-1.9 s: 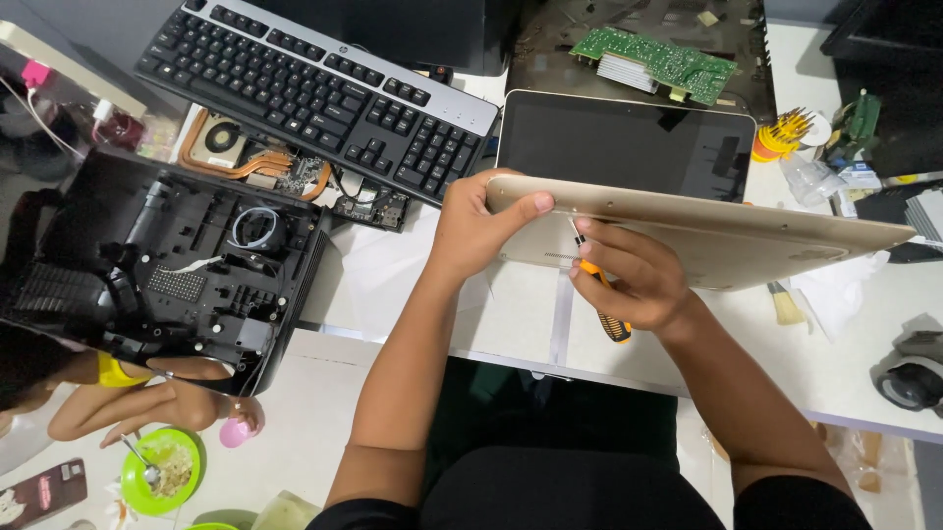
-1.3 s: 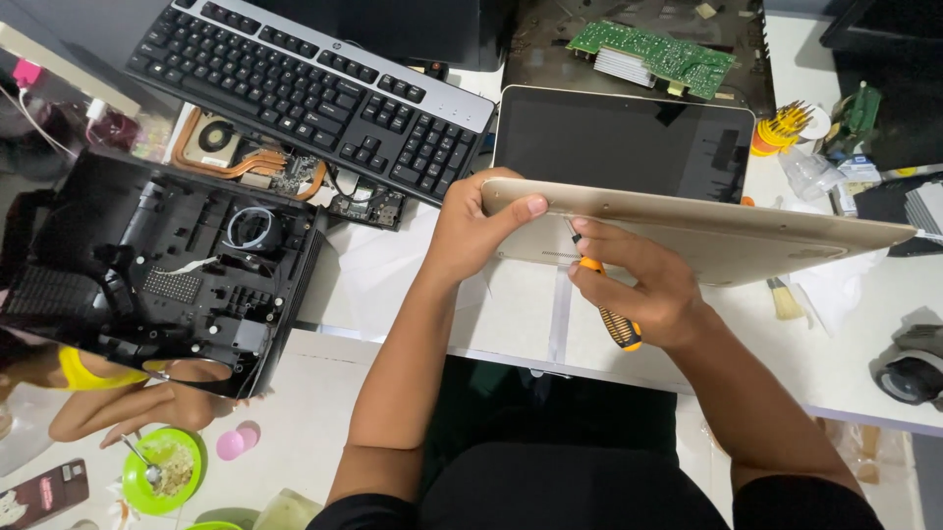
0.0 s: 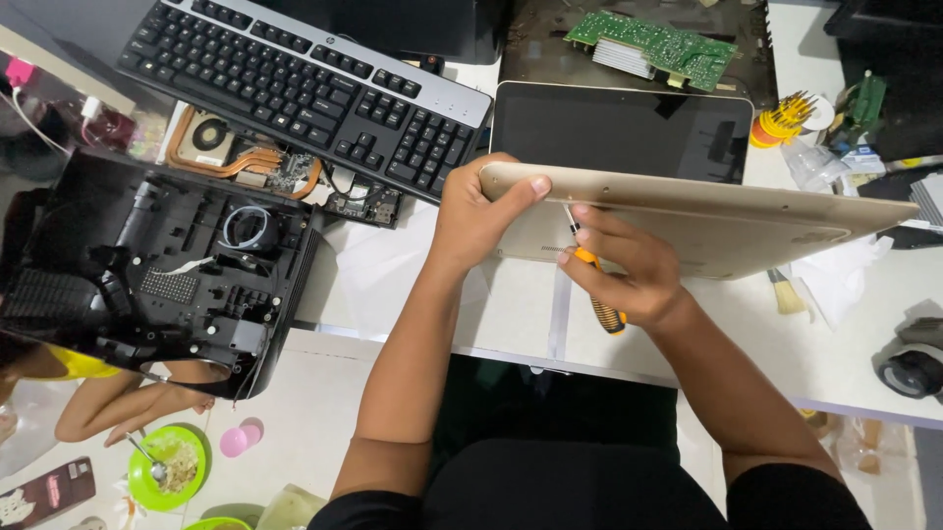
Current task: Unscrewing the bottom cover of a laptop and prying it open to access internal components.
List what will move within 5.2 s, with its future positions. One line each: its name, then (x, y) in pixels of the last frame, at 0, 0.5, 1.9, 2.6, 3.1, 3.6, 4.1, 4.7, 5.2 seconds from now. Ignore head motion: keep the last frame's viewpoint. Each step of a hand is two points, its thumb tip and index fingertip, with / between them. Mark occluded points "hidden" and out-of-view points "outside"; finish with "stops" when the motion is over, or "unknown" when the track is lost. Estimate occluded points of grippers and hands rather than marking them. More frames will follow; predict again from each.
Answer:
gold laptop with black keyboard: (653, 196) (651, 197) (653, 197) (654, 192) (643, 172) (632, 170) (642, 205) (650, 213) (629, 218)
orange and black screwdriver: (592, 269) (604, 271) (620, 273) (625, 269) (646, 244) (630, 230) (616, 299) outside (889, 304)
left hand: (544, 185)/(534, 192) (544, 186)/(534, 189) (544, 187)/(534, 189) (543, 187)/(535, 190) (542, 186)/(533, 193) (543, 185)/(535, 190) (527, 198)/(504, 184) (540, 218)/(490, 158) (499, 224)/(503, 190)
right hand: (566, 256)/(559, 262) (576, 255)/(570, 259) (585, 249)/(584, 263) (587, 246)/(588, 259) (588, 240)/(589, 232) (583, 239)/(582, 227) (573, 296)/(571, 288) outside (878, 330)/(850, 257)

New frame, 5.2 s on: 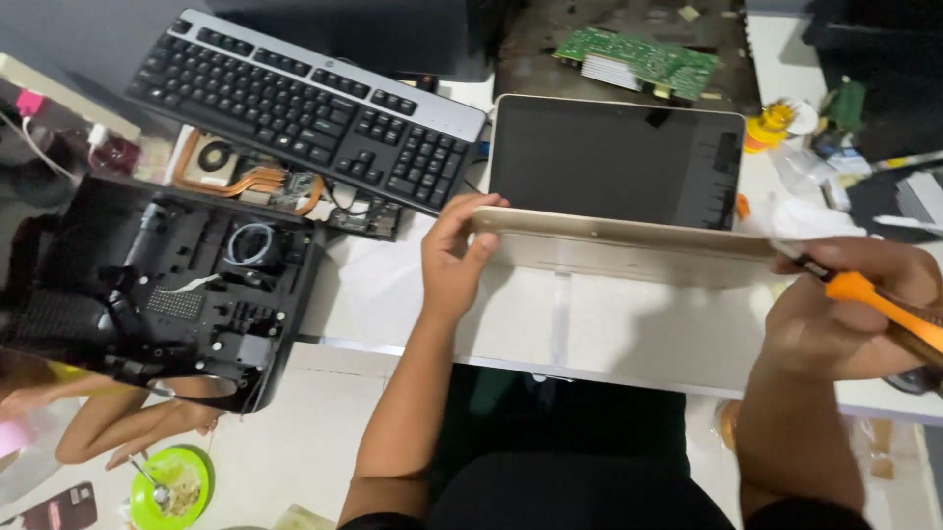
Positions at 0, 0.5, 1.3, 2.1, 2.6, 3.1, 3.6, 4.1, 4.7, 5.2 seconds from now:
gold laptop with black keyboard: (619, 224) (525, 190) (591, 229) (600, 239) (595, 263) (592, 271) (602, 274) (602, 276) (596, 258) (599, 250)
orange and black screwdriver: (869, 297) (563, 185) (741, 310) (648, 291) (497, 261) (475, 268) (483, 276) (481, 286) (457, 317) (425, 336)
left hand: (494, 232)/(497, 200) (498, 251)/(481, 230) (513, 273)/(476, 263) (484, 339)/(462, 304) (478, 352)/(446, 299) (473, 366)/(442, 315) (490, 373)/(447, 319) (491, 367)/(447, 316) (485, 355)/(445, 320) (495, 347)/(444, 316)
right hand: (859, 321)/(831, 254) (519, 222)/(518, 191) (720, 288)/(701, 294) (614, 328)/(592, 303) (460, 307)/(459, 292) (447, 316)/(444, 293) (450, 324)/(448, 291) (448, 334)/(451, 303) (438, 353)/(440, 339) (436, 351)/(427, 336)

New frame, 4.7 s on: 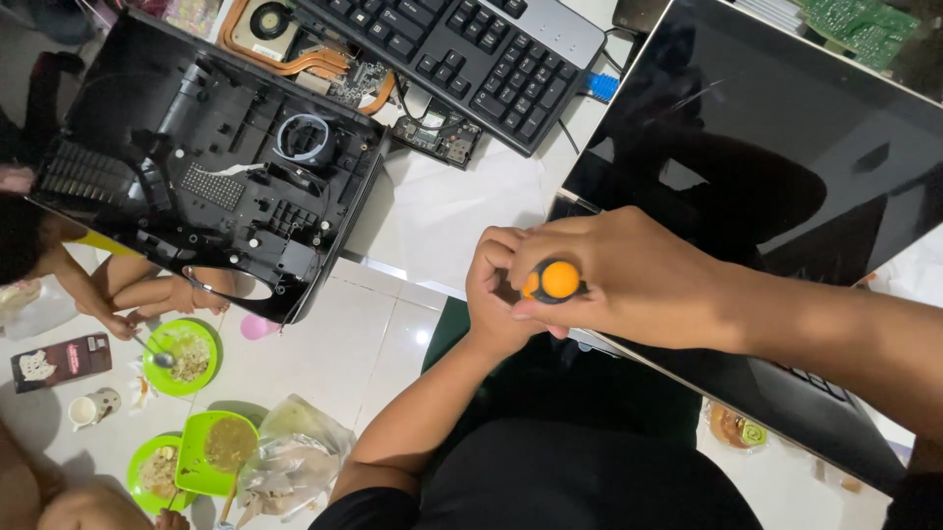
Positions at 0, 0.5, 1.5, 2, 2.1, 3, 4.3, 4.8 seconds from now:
gold laptop with black keyboard: (729, 247) (732, 238) (729, 260) (731, 262) (732, 263) (755, 259) (719, 253) (752, 188)
orange and black screwdriver: (551, 281) (511, 295) (591, 237) (599, 230) (597, 228) (569, 314) outside outside
left hand: (563, 325)/(520, 275) (571, 317)/(520, 270) (560, 329)/(526, 266) (562, 329)/(528, 265) (561, 328)/(527, 265) (549, 314)/(537, 259) (521, 330)/(504, 252) (579, 276)/(538, 173)
right hand: (522, 317)/(525, 301) (520, 314)/(513, 296) (543, 283)/(538, 266) (545, 277)/(553, 255) (544, 275)/(548, 255) (562, 311)/(559, 304) outside outside

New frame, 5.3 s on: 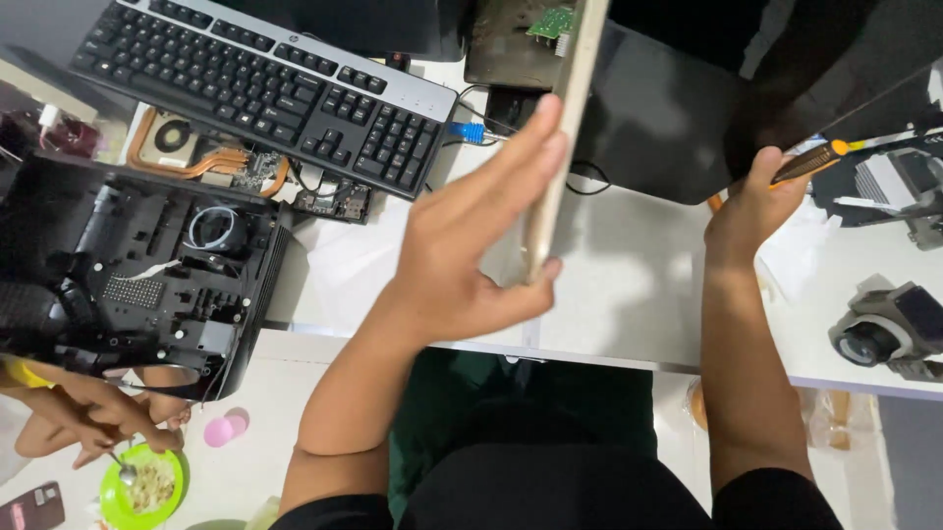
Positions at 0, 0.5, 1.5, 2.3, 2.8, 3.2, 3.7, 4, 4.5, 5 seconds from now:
gold laptop with black keyboard: (626, 118) (656, 104) (621, 89) (622, 89) (617, 82) (608, 79) (609, 77) (613, 82) (627, 117) (618, 127)
orange and black screwdriver: (822, 155) (833, 225) (728, 5) (719, 11) (670, 19) (673, 10) outside (663, 22) (690, 273) (562, 321)
left hand: (555, 250)/(555, 148) (602, 311)/(613, 162) (599, 307)/(612, 170) (599, 309)/(610, 169) (596, 322)/(610, 176) (556, 306)/(611, 180) (578, 327)/(607, 175) (586, 290)/(589, 200) (597, 269)/(593, 226) (571, 286)/(598, 218)
right hand: (771, 151)/(775, 171) (923, 269)/(822, 186) outside outside outside/(673, 4) outside/(680, 14) outside/(630, 20) outside/(638, 41) (711, 275)/(644, 260) (531, 290)/(550, 273)

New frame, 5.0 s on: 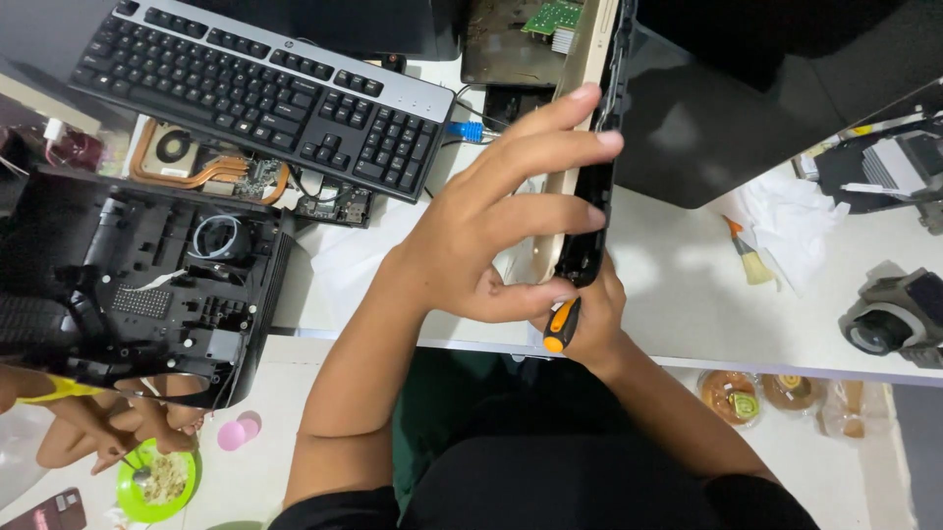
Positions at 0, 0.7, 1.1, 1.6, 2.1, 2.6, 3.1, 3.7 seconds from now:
gold laptop with black keyboard: (611, 125) (596, 132) (599, 142) (593, 141) (582, 143) (585, 142) (590, 144) (621, 142)
orange and black screwdriver: (563, 321) (548, 331) (533, 334) (522, 332) (541, 321) (517, 313) (539, 309) (600, 294)
left hand: (566, 290)/(592, 220) (528, 293)/(512, 223) (521, 289)/(510, 232) (508, 291)/(502, 234) (507, 282)/(489, 228) (519, 251)/(498, 199) (495, 242)/(496, 192) (507, 223)/(500, 167)
right hand: (531, 291)/(549, 272) (524, 296)/(543, 261) (526, 291)/(549, 246) (525, 290)/(533, 255) (520, 290)/(541, 254) (513, 295)/(525, 262) (533, 292)/(542, 281) (593, 285)/(594, 277)

